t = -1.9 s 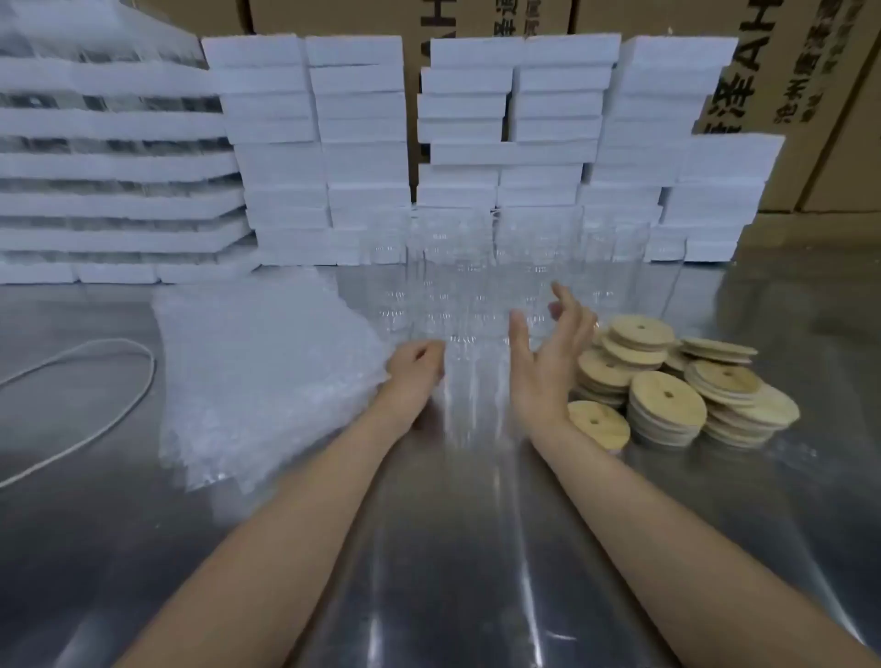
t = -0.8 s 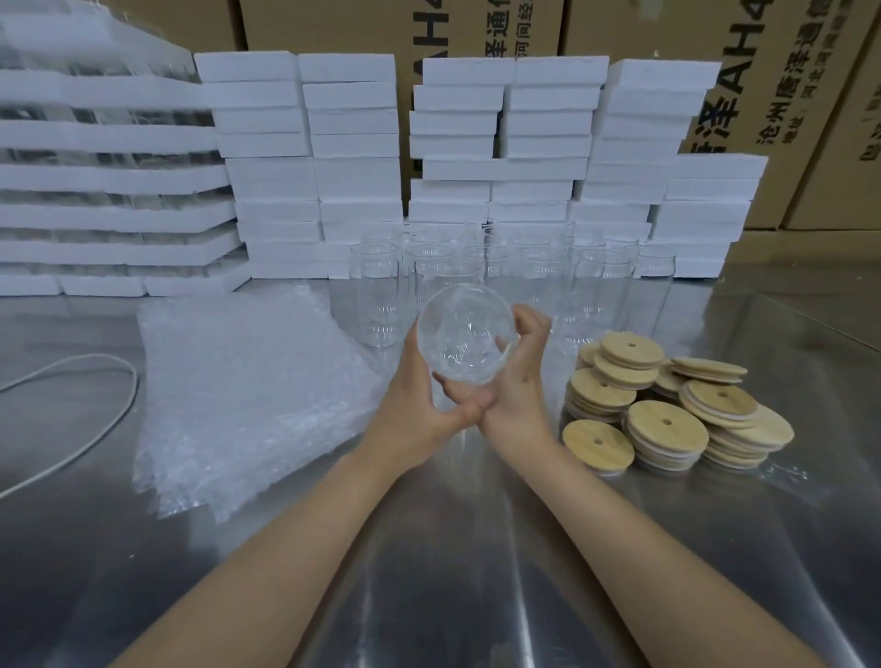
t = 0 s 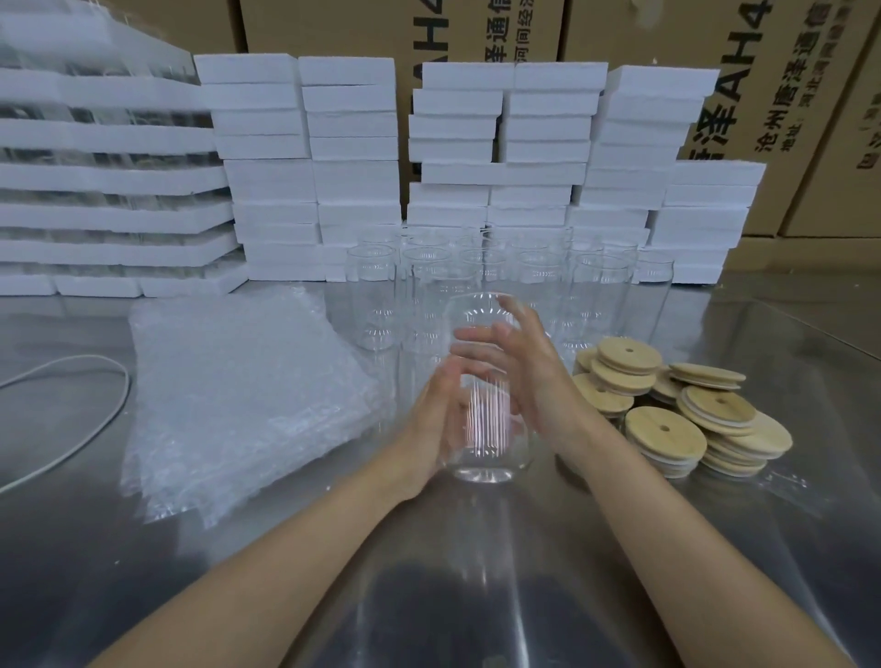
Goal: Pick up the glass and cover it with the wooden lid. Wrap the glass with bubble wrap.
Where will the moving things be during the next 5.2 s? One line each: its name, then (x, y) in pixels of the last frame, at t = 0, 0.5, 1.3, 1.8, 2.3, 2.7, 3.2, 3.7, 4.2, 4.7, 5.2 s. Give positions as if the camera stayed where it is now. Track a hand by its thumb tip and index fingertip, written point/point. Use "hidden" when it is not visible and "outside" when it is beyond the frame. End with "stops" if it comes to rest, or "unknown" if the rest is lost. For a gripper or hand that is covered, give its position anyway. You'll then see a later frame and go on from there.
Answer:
clear drinking glass: (487, 388) (526, 349) (482, 355) (473, 332) (442, 351) (442, 354) (458, 365) (494, 378) (483, 383) (481, 372) (478, 377)
round wooden lid: (629, 353) (629, 353) (629, 353) (629, 353) (629, 353) (619, 353) (554, 314) (512, 309) (475, 322) (480, 308) (480, 314)
bubble wrap pouch: (244, 393) (244, 393) (244, 393) (244, 393) (244, 393) (244, 393) (244, 393) (244, 393) (244, 393) (237, 355) (244, 353)
left hand: (471, 347)/(497, 373) (455, 355)/(477, 381) (492, 385)/(461, 358) (433, 337)/(449, 348) (474, 375)/(420, 337) (457, 378)/(436, 347) (472, 400)/(446, 347) (496, 426)/(471, 355) (494, 426)/(461, 363) (338, 420)/(297, 322) (253, 283)/(213, 315)
right hand: (484, 323)/(488, 292) (533, 317)/(470, 344) (538, 308)/(510, 296) (480, 331)/(510, 297) (505, 322)/(496, 313) (608, 361)/(623, 351) (580, 288)/(555, 307) (511, 307)/(502, 295) (463, 344)/(475, 311) (456, 358)/(494, 290) (455, 365)/(494, 293)

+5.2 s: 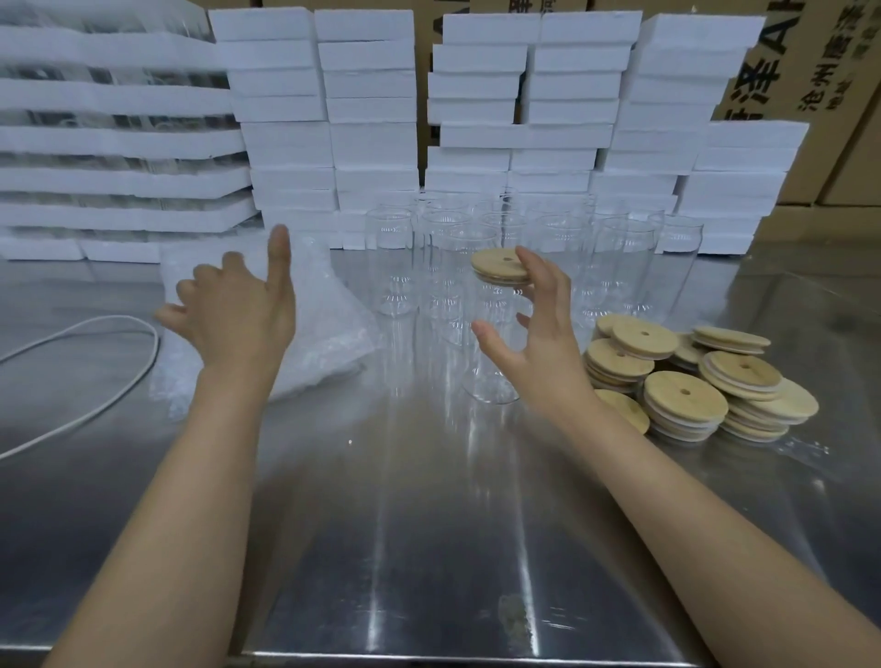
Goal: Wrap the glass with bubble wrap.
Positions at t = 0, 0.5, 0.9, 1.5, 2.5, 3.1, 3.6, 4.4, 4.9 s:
clear drinking glass: (498, 335) (510, 328) (542, 327) (543, 310) (573, 286) (540, 310) (514, 306) (458, 311) (467, 328)
round wooden lid: (504, 264) (519, 259) (559, 262) (553, 261) (665, 236) (625, 269) (592, 292) (484, 291) (472, 275)
bubble wrap pouch: (268, 306) (378, 312) (406, 369) (488, 387) (461, 385) (442, 343) (476, 323) (462, 316) (481, 305)
left hand: (276, 238)/(237, 271) (455, 328)/(436, 294) (445, 400)/(432, 393) (416, 324)/(424, 299) (468, 358)/(482, 367) (496, 380)/(480, 277) (511, 384)/(481, 253) (483, 354)/(435, 232) (495, 345)/(412, 234)
right hand: (475, 323)/(517, 249) (482, 316)/(534, 243) (516, 312)/(572, 250) (517, 310)/(558, 257) (601, 261)/(665, 249) (553, 284)/(629, 283) (529, 289)/(602, 304) (471, 343)/(493, 295) (575, 262)/(580, 236)

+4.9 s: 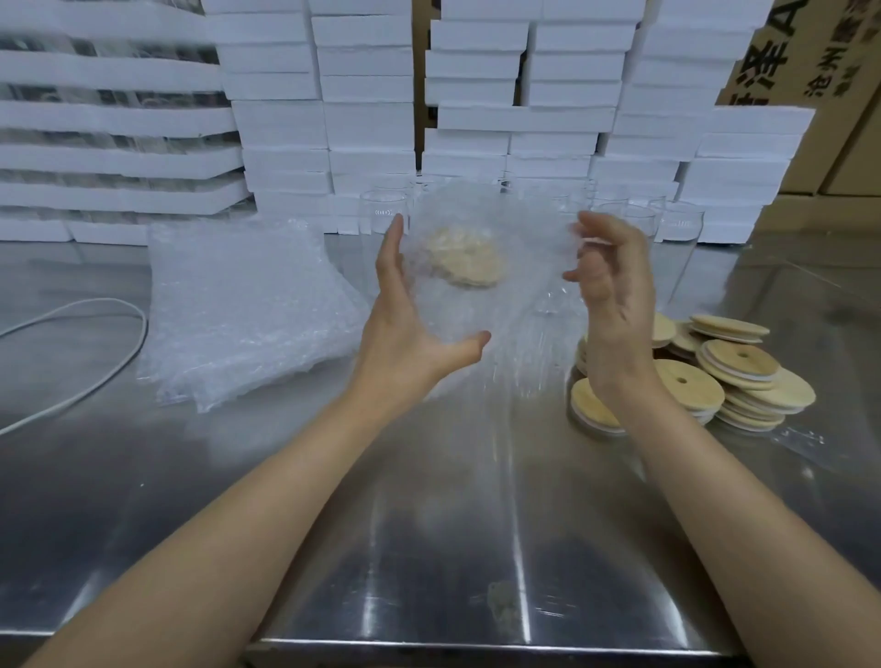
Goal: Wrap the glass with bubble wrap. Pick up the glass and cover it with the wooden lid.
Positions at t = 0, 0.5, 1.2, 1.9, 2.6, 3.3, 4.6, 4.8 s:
clear drinking glass: (461, 314) (468, 329) (502, 316) (496, 311) (401, 246) (325, 193) (333, 221) (333, 221)
round wooden lid: (465, 258) (473, 261) (513, 250) (499, 244) (377, 175) (321, 151) (327, 175) (327, 175)
bubble wrap pouch: (475, 289) (468, 304) (492, 297) (504, 292) (409, 204) (330, 170) (333, 205) (333, 205)
clear drinking glass: (459, 264) (459, 264) (459, 264) (459, 264) (459, 264) (459, 264) (459, 264) (469, 281)
left hand: (490, 332)/(405, 216) (455, 320)/(457, 261) (448, 297)/(458, 282) (433, 333)/(438, 353) (463, 266)/(379, 228) (361, 201)/(298, 176) (479, 312)/(424, 283) (494, 325)/(440, 287)
right hand: (573, 246)/(579, 219) (472, 328)/(496, 267) (466, 340)/(504, 280) (471, 334)/(507, 280) (487, 312)/(508, 279) (413, 367)/(402, 325) (485, 320)/(500, 280) (484, 313)/(507, 276)

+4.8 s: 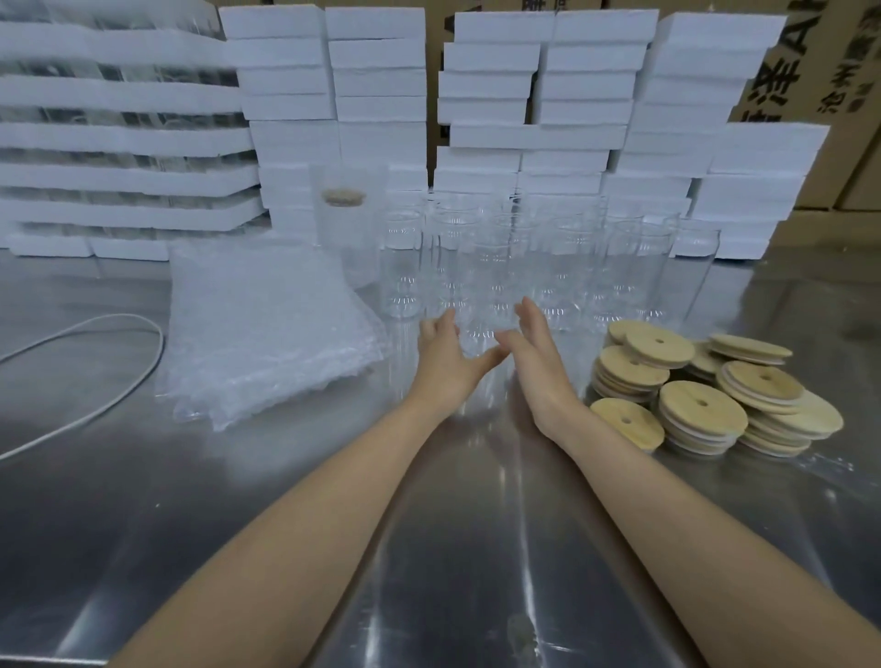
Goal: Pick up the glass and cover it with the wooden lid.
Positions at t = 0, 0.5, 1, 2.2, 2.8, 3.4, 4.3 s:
clear drinking glass: (483, 298) (491, 302) (485, 284) (470, 280) (485, 315) (470, 332) (493, 318)
left hand: (507, 342)/(453, 303) (510, 354)/(467, 296) (477, 292)/(505, 302) (433, 282)/(465, 301) (441, 306)/(474, 327) (427, 303)/(462, 316) (536, 341)/(466, 252)
right hand: (498, 330)/(520, 293) (463, 353)/(508, 305) (528, 289)/(485, 287) (510, 307)/(496, 295) (468, 350)/(510, 285) (448, 367)/(482, 292) (542, 293)/(460, 313)

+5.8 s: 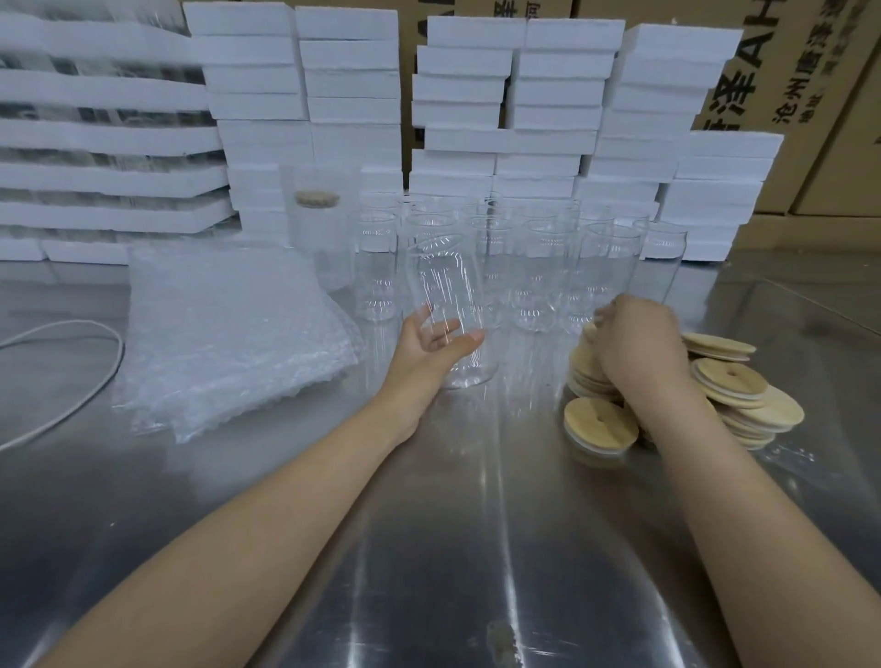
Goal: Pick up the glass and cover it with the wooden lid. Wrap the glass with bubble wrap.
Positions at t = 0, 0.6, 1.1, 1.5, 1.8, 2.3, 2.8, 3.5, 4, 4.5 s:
clear drinking glass: (452, 310) (471, 320) (473, 321) (473, 322) (473, 325) (497, 331) (504, 339) (482, 321) (484, 323) (524, 307)
round wooden lid: (619, 328) (543, 298) (557, 276) (537, 269) (541, 262) (548, 247) (522, 264) (489, 252) (490, 256) (542, 243)
bubble wrap pouch: (231, 332) (231, 332) (231, 332) (231, 332) (231, 332) (231, 332) (231, 332) (231, 332) (231, 323) (416, 343)
left hand: (478, 334)/(437, 303) (502, 351)/(460, 305) (497, 350)/(459, 307) (491, 352)/(458, 309) (498, 357)/(459, 307) (508, 380)/(476, 299) (521, 393)/(491, 308) (454, 338)/(440, 297) (296, 307)/(296, 305) (381, 347)/(427, 351)
right hand: (616, 318)/(611, 322) (568, 287)/(556, 298) (549, 304)/(563, 277) (547, 285)/(542, 259) (539, 293)/(555, 245) (545, 254)/(558, 230) (495, 299)/(507, 256) (460, 330)/(510, 242) (465, 332)/(520, 247) (489, 314)/(562, 251)

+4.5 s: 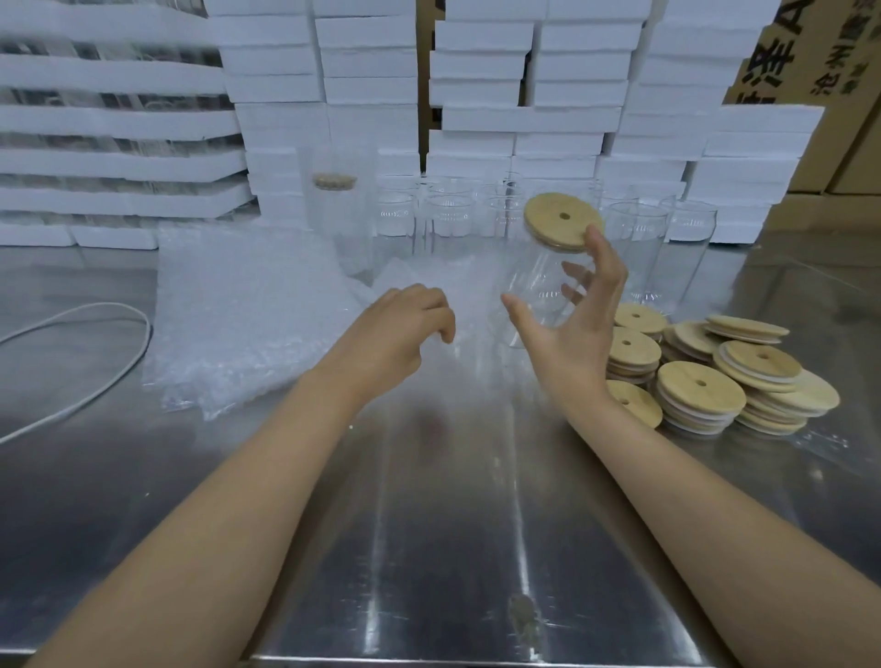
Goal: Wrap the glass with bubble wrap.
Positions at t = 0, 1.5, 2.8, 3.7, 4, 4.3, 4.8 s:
clear drinking glass: (544, 287) (595, 258) (524, 271) (482, 298) (518, 284) (488, 298) (456, 275)
round wooden lid: (563, 220) (664, 209) (599, 217) (550, 296) (596, 271) (555, 297) (483, 248)
bubble wrap pouch: (434, 324) (457, 358) (447, 351) (439, 311) (478, 291) (468, 302) (468, 270)
left hand: (399, 329)/(444, 332) (493, 358)/(455, 373) (450, 338)/(461, 341) (495, 341)/(483, 253) (479, 346)/(466, 234) (447, 345)/(456, 255) (478, 314)/(417, 215)
right hand: (508, 295)/(584, 228) (567, 257)/(680, 227) (518, 272)/(611, 236) (497, 295)/(556, 316) (543, 255)/(600, 290) (515, 274)/(555, 314) (481, 298)/(503, 261)

